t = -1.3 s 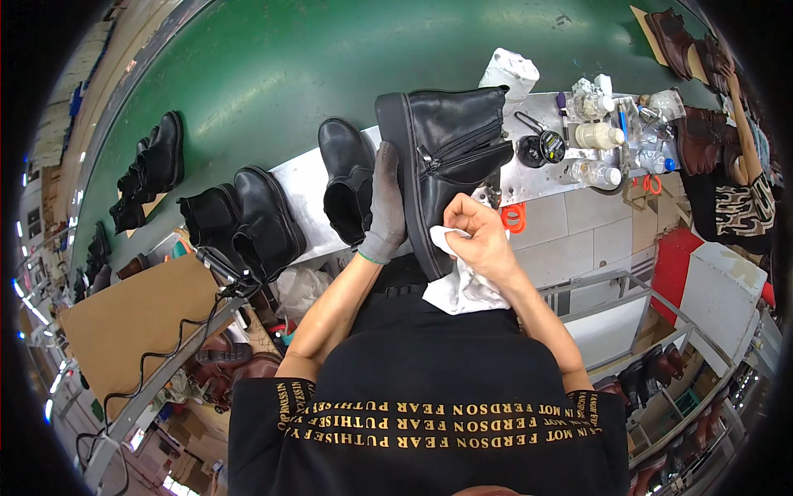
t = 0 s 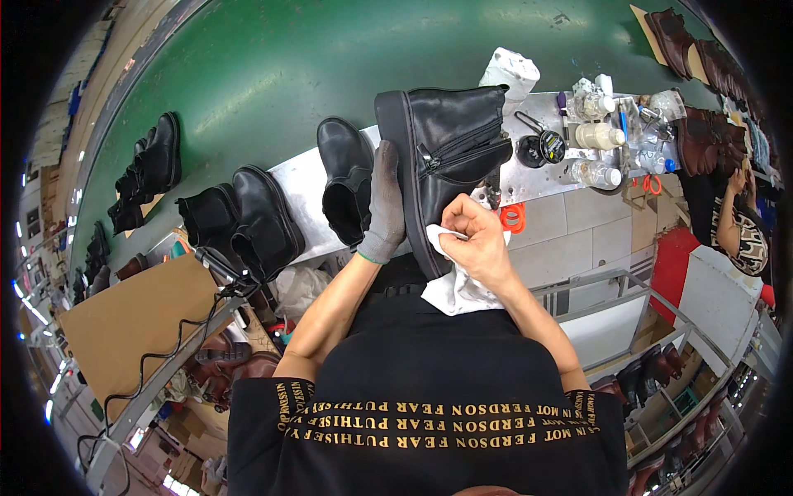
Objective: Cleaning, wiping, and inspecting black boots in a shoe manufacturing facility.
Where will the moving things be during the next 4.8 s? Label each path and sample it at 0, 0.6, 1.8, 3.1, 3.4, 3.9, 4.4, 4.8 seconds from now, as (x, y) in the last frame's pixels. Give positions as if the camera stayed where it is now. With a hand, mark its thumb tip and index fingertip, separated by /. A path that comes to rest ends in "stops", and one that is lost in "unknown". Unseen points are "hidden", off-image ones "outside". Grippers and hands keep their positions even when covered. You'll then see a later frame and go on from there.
white wiping cloth: (460, 289) (456, 289) (471, 301) (461, 299) (461, 298) (461, 298) (468, 288) (462, 283)
left hand: (388, 157)/(398, 143) (387, 157)/(393, 142) (408, 178)/(395, 154) (376, 160)/(387, 143) (399, 163)/(400, 147) (389, 159)/(404, 150) (376, 139)/(418, 131) (388, 144)/(423, 139)
right hand: (436, 239)/(445, 233) (439, 232)/(448, 227) (443, 246)/(459, 251) (439, 237)/(454, 246) (440, 235)/(455, 244) (441, 241)/(457, 247) (449, 239)/(453, 230) (440, 227)/(445, 221)

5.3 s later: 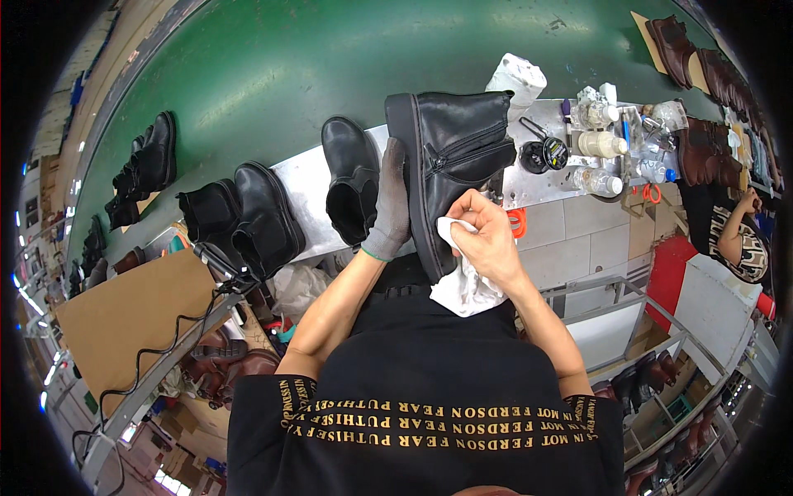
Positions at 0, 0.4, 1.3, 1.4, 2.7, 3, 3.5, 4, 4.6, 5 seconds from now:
black leather ankle boot with zipper: (446, 164) (444, 163) (446, 164) (445, 165) (442, 166) (437, 164) (444, 165) (436, 163) (433, 162) (399, 118)
white wiping cloth: (467, 286) (465, 291) (469, 301) (467, 302) (477, 301) (473, 306) (474, 305) (482, 303) (467, 289) (499, 257)
left hand: (395, 151)/(416, 141) (410, 160)/(418, 144) (413, 171)/(397, 143) (416, 172)/(404, 149) (403, 165)/(400, 148) (379, 161)/(392, 142) (414, 175)/(401, 150) (381, 153)/(398, 137) (385, 152)/(401, 137) (337, 114)/(362, 95)
right hand: (449, 224)/(453, 222) (445, 222)/(455, 227) (445, 242)/(462, 246) (446, 235)/(464, 240) (446, 262)/(464, 259) (462, 260)/(453, 247) (453, 255)/(448, 240) (473, 290)/(473, 280) (437, 237)/(453, 241) (502, 226)/(513, 220)

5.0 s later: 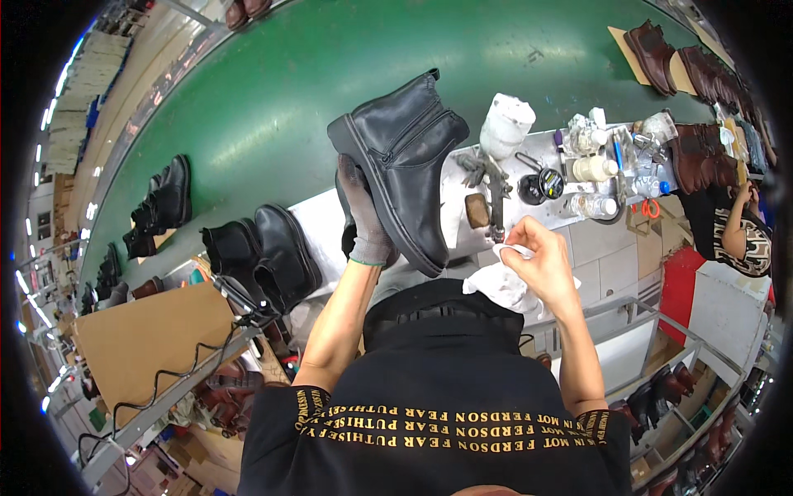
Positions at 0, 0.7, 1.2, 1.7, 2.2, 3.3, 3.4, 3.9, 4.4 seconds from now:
black leather ankle boot with zipper: (403, 161) (408, 113) (337, 79) (343, 92) (397, 172) (408, 240) (408, 241) (417, 244) (426, 242)
white wiping cloth: (502, 284) (425, 257) (461, 269) (461, 244) (480, 202) stops
left hand: (349, 160)/(369, 141) (355, 153)/(336, 126) (313, 139)/(282, 117) (275, 86)/(309, 60) (385, 130)/(403, 118) (417, 198)/(399, 131) (417, 196)/(400, 133) (414, 168)/(404, 134) (443, 178)/(415, 127)
right hand: (501, 254)/(511, 247) (446, 213)/(464, 211) (454, 233)/(469, 230) (484, 216)/(485, 211) (452, 197)/(452, 71) (419, 246)/(449, 230) (419, 250)/(450, 227) (465, 180)/(461, 159) (463, 171)/(457, 158)

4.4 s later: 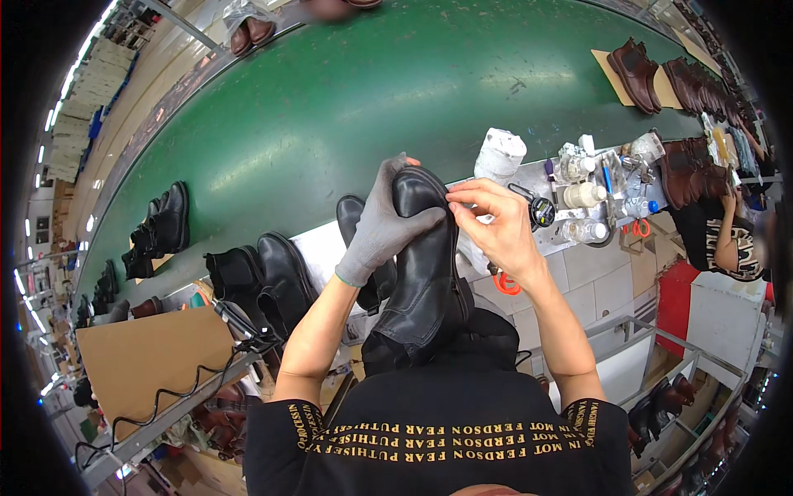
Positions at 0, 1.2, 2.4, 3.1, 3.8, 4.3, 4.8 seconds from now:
black leather ankle boot with zipper: (424, 275) (425, 273) (401, 277) (403, 284) (408, 298) stops
dark-handled tool with white block tip: (587, 148) (587, 148) (587, 148) (587, 148) (411, 220) (419, 239) (417, 237)
left hand: (438, 215)/(413, 167) (436, 220)/(408, 171) (376, 202)/(379, 176) (374, 238)/(372, 202) (369, 244)/(372, 202) (375, 245)/(380, 203) (380, 240)/(384, 202)
right hand: (457, 208)/(452, 196) (453, 200)/(449, 196) (513, 240)/(509, 240) (582, 185)/(587, 185) (452, 252)/(441, 220) (462, 283)/(453, 248) (459, 276)/(447, 246)

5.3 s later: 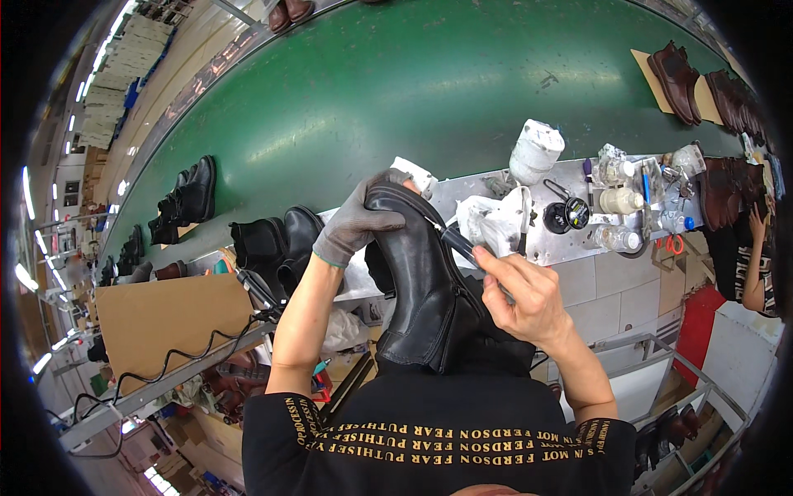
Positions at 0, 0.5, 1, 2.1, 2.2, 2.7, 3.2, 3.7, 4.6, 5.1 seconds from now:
black leather ankle boot with zipper: (421, 285) (420, 284) (426, 284) (447, 288) (447, 287) (462, 289) (458, 246) (450, 261) (446, 266) (440, 266)
dark-handled tool with white block tip: (451, 234) (459, 258) (471, 189) (499, 183) (502, 183) (641, 162) (637, 171) stops
left hand: (400, 223)/(410, 186) (395, 221)/(406, 182) (396, 219)/(414, 180) (410, 172)/(446, 187) (410, 172)/(447, 187) (436, 192)/(490, 214) (416, 155)/(475, 171) (457, 207)/(441, 166) (461, 222)/(432, 164) (444, 224)/(416, 171)
right hand: (497, 277)/(482, 252) (501, 302)/(492, 274) (494, 230)/(488, 199) (481, 241)/(480, 221) (480, 243)/(479, 222) (621, 206)/(625, 183) (629, 188)/(644, 165) (479, 275)/(478, 164) (487, 245)/(456, 180) (460, 264)/(473, 200)

